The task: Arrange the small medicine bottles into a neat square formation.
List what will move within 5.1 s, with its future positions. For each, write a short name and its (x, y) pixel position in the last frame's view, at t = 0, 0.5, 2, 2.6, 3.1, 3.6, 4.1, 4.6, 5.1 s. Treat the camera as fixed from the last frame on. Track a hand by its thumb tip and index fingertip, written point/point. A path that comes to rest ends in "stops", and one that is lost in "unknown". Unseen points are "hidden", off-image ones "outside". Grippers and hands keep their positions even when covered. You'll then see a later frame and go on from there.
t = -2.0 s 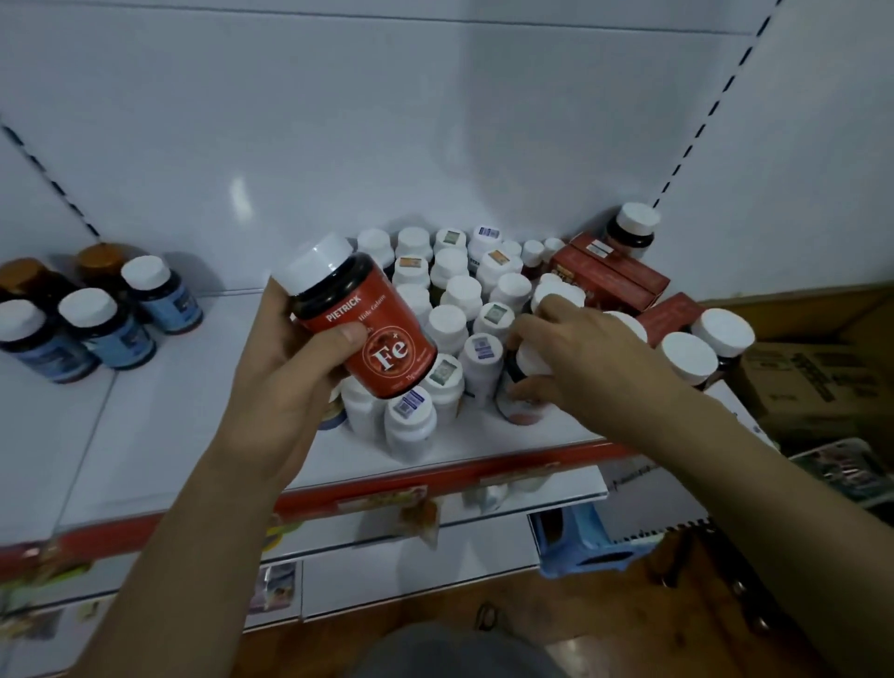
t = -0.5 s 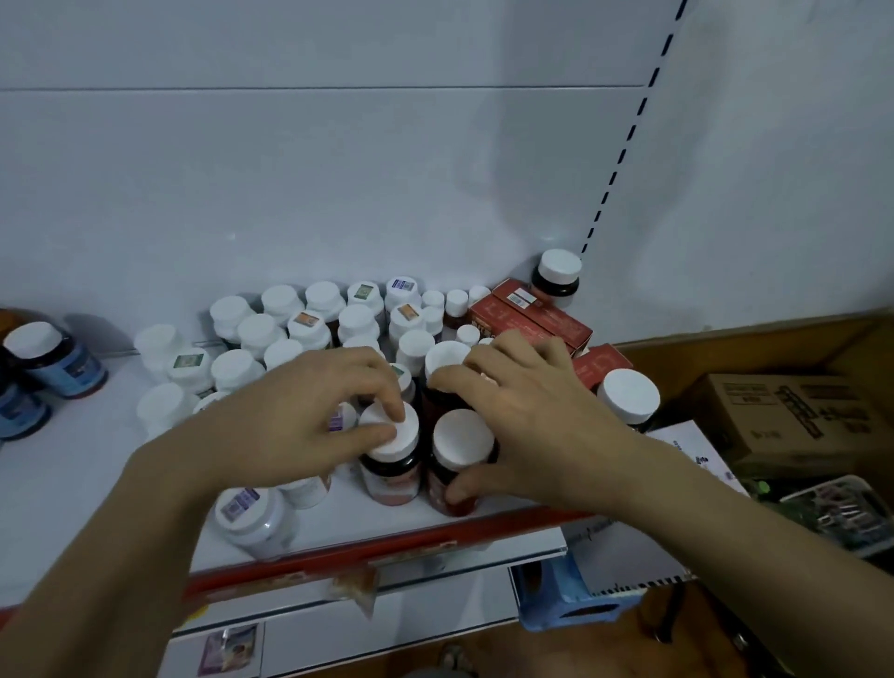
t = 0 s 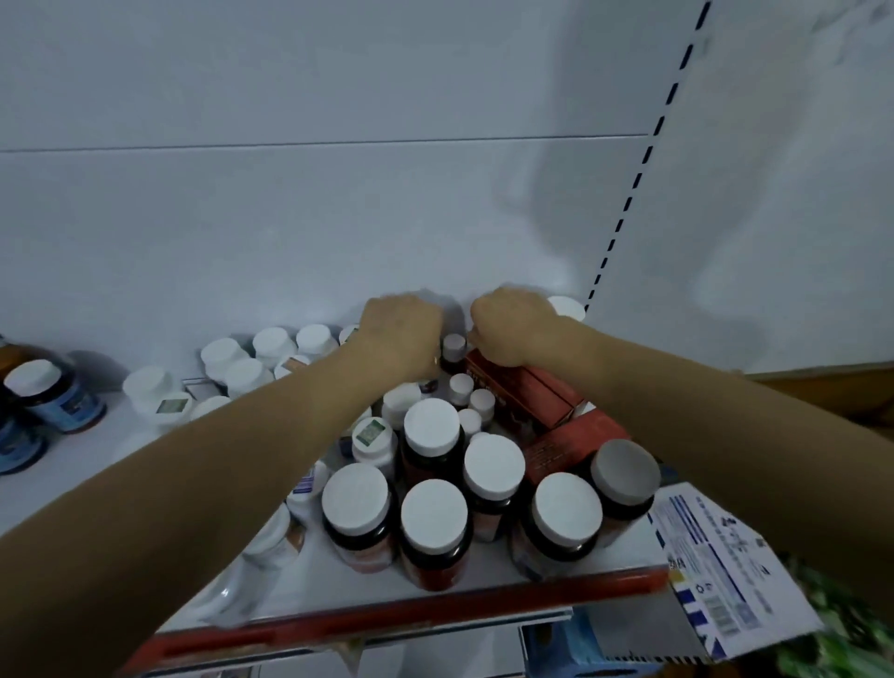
right hand: (474, 330)/(486, 326) (466, 349)/(479, 327) outside unknown

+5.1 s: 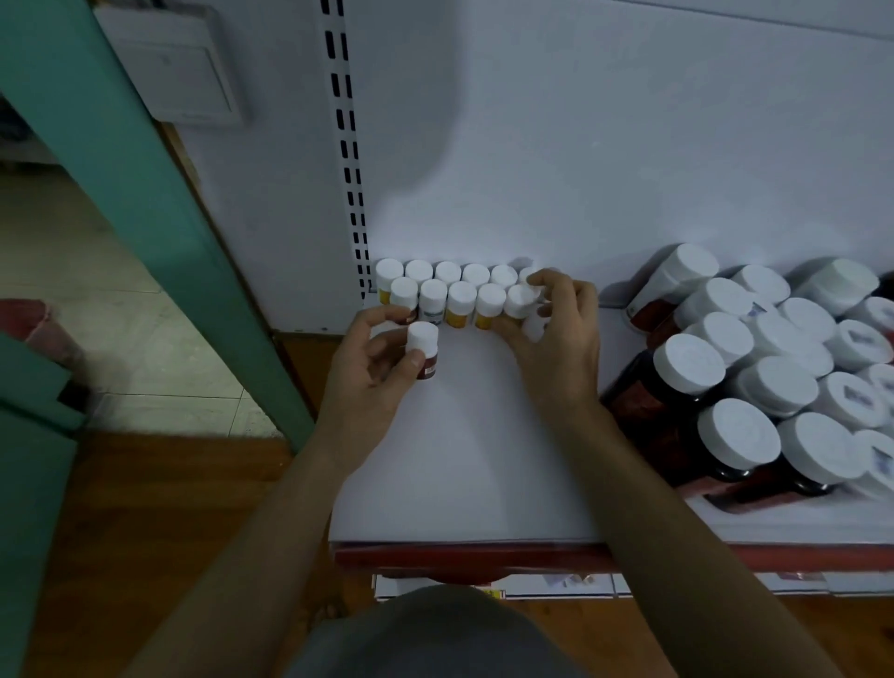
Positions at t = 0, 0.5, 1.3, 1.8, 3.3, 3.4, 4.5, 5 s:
small white bottle with maroon label: (422, 350) (446, 337) (418, 320) (413, 322) hidden hidden hidden hidden
large dark bottle with red label: (722, 447) (722, 447) (722, 447) (722, 447) outside outside hidden hidden
medium dark bottle with red label: (669, 377) (669, 377) (669, 377) (669, 377) outside outside hidden hidden
left hand: (420, 357)/(410, 320) (376, 338)/(392, 326) (388, 359)/(388, 347) (394, 385)/(406, 372) outside outside unknown
right hand: (494, 317)/(532, 284) (440, 323)/(445, 309) (418, 336)/(422, 299) (568, 336)/(587, 291) outside outside unknown

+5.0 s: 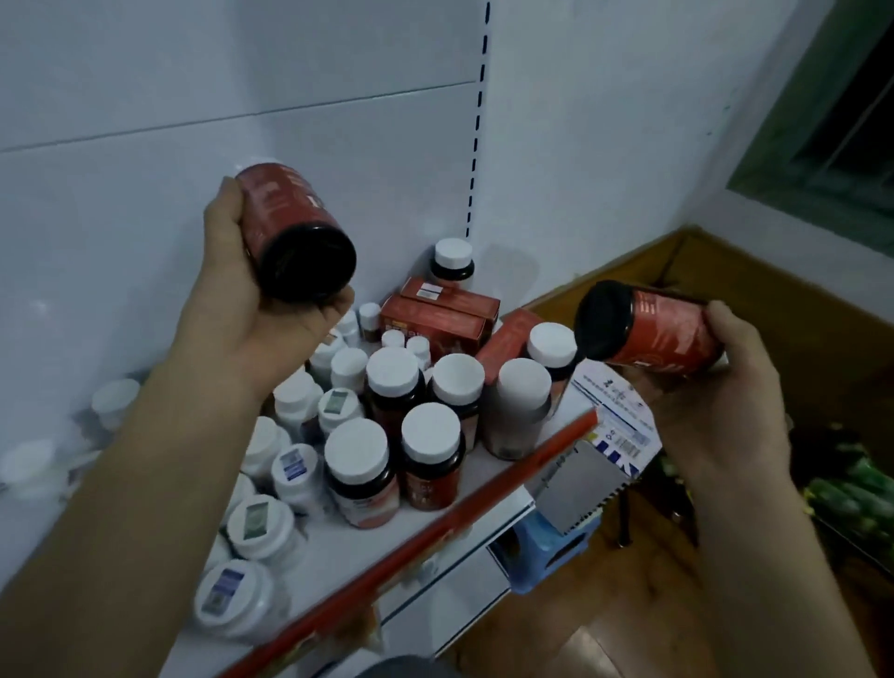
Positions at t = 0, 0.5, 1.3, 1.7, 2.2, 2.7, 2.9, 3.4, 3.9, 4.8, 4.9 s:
large dark bottle with red label: hidden (145, 258) (81, 367) (136, 341) (165, 343) (251, 254) (307, 262) (298, 266) (343, 319) hidden hidden
medium dark bottle with red label: hidden (485, 218) (359, 286) (323, 302) (316, 328) (310, 362) (310, 362) (310, 362) (310, 362) hidden hidden

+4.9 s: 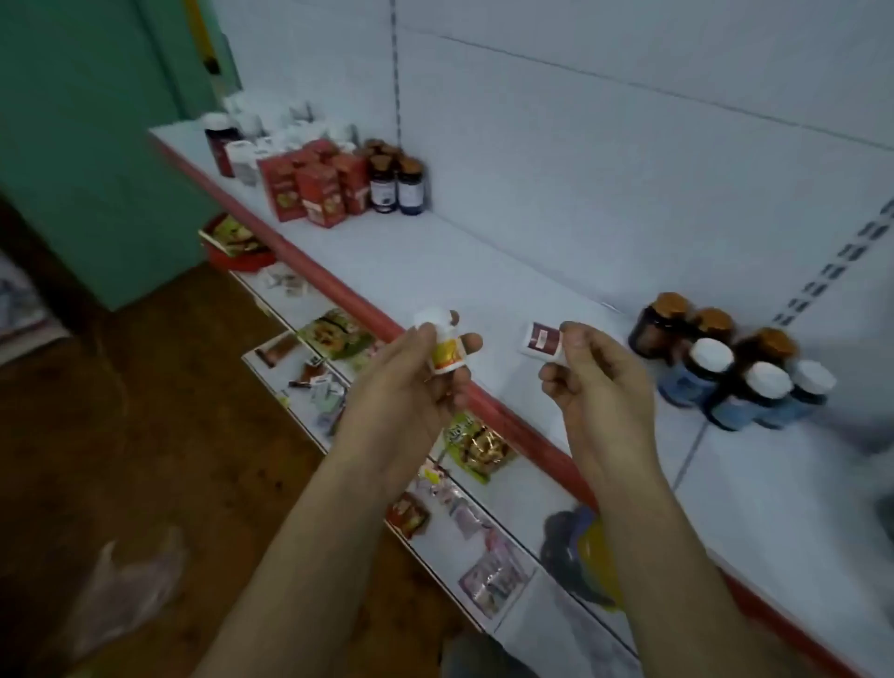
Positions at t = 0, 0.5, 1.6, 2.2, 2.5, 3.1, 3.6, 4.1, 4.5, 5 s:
small white bottle with yellow label: (441, 341) (126, 172) (159, 94) (206, 105) (211, 109) (188, 94) (231, 107) (241, 119) (241, 119) (233, 115)
small white bottle with maroon label: (548, 343) (213, 194) (224, 111) stops
left hand: (435, 331)/(460, 322) (112, 174)/(131, 173) (164, 90)/(169, 88) (208, 112)/(209, 101) (208, 115)/(216, 110) (182, 97)/(204, 77) (214, 102)/(221, 94) (225, 121)/(230, 107) (225, 118)/(229, 105) (210, 115)/(208, 100)
right hand: (569, 334)/(558, 331) (223, 206)/(217, 191) (226, 111)/(230, 101) (234, 117)/(239, 107) (232, 119)/(236, 108) (193, 91)/(196, 84) (231, 109)/(235, 100) (242, 123)/(245, 111) (241, 122)/(245, 111) (221, 103)/(230, 89)

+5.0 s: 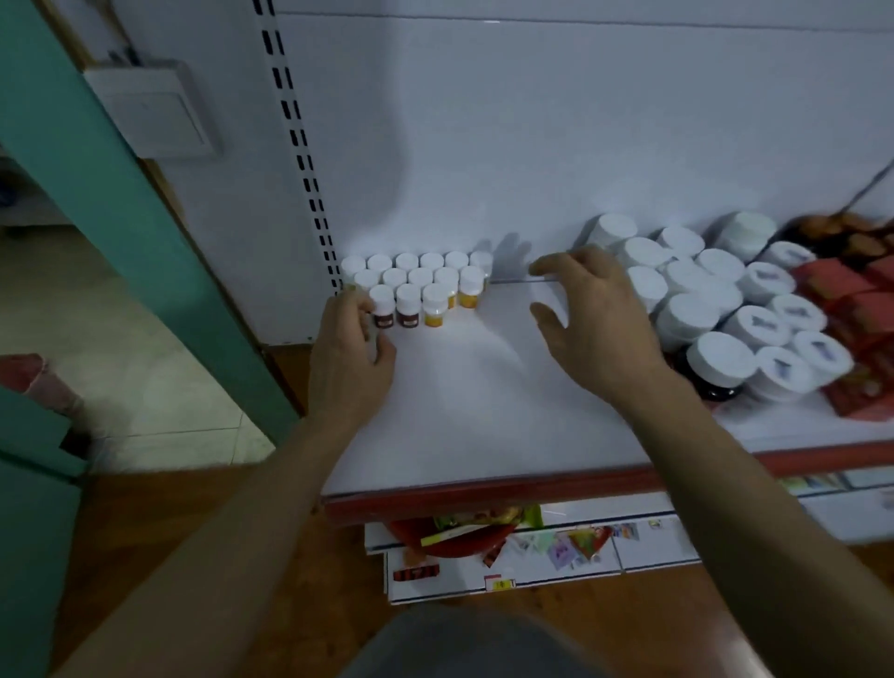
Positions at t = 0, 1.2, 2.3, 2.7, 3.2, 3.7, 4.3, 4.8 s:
large dark bottle with red label: (712, 369) outside outside outside outside outside outside outside
medium white bottle with red label: (644, 291) outside outside outside outside stops
left hand: (380, 339)/(375, 315) outside outside outside outside outside outside outside
right hand: (537, 306)/(538, 267) outside outside outside outside outside outside outside

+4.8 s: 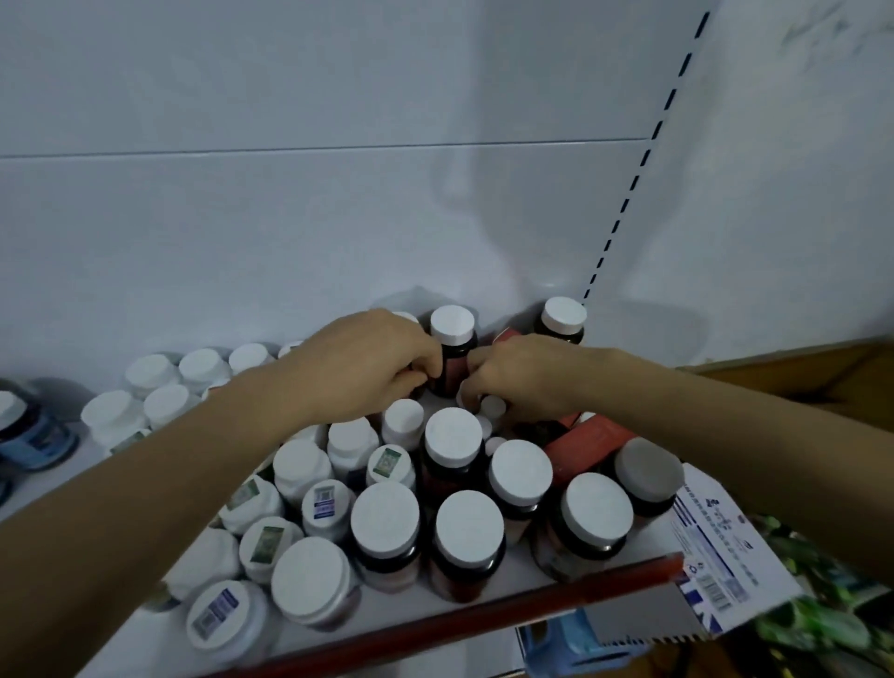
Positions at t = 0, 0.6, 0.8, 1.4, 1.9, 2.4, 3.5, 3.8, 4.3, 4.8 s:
small white bottle with maroon label: hidden (555, 345) (555, 328) (452, 314) outside hidden hidden outside outside hidden
small white bottle with maroon label: hidden hidden hidden (337, 387) outside hidden hidden hidden outside hidden
left hand: (425, 371)/(435, 373) (485, 391)/(480, 357) (489, 380)/(481, 347) (315, 350)/(308, 374) outside unknown
right hand: (498, 420)/(468, 405) (565, 346)/(561, 327) (558, 328)/(558, 314) (466, 315)/(464, 302) outside unknown

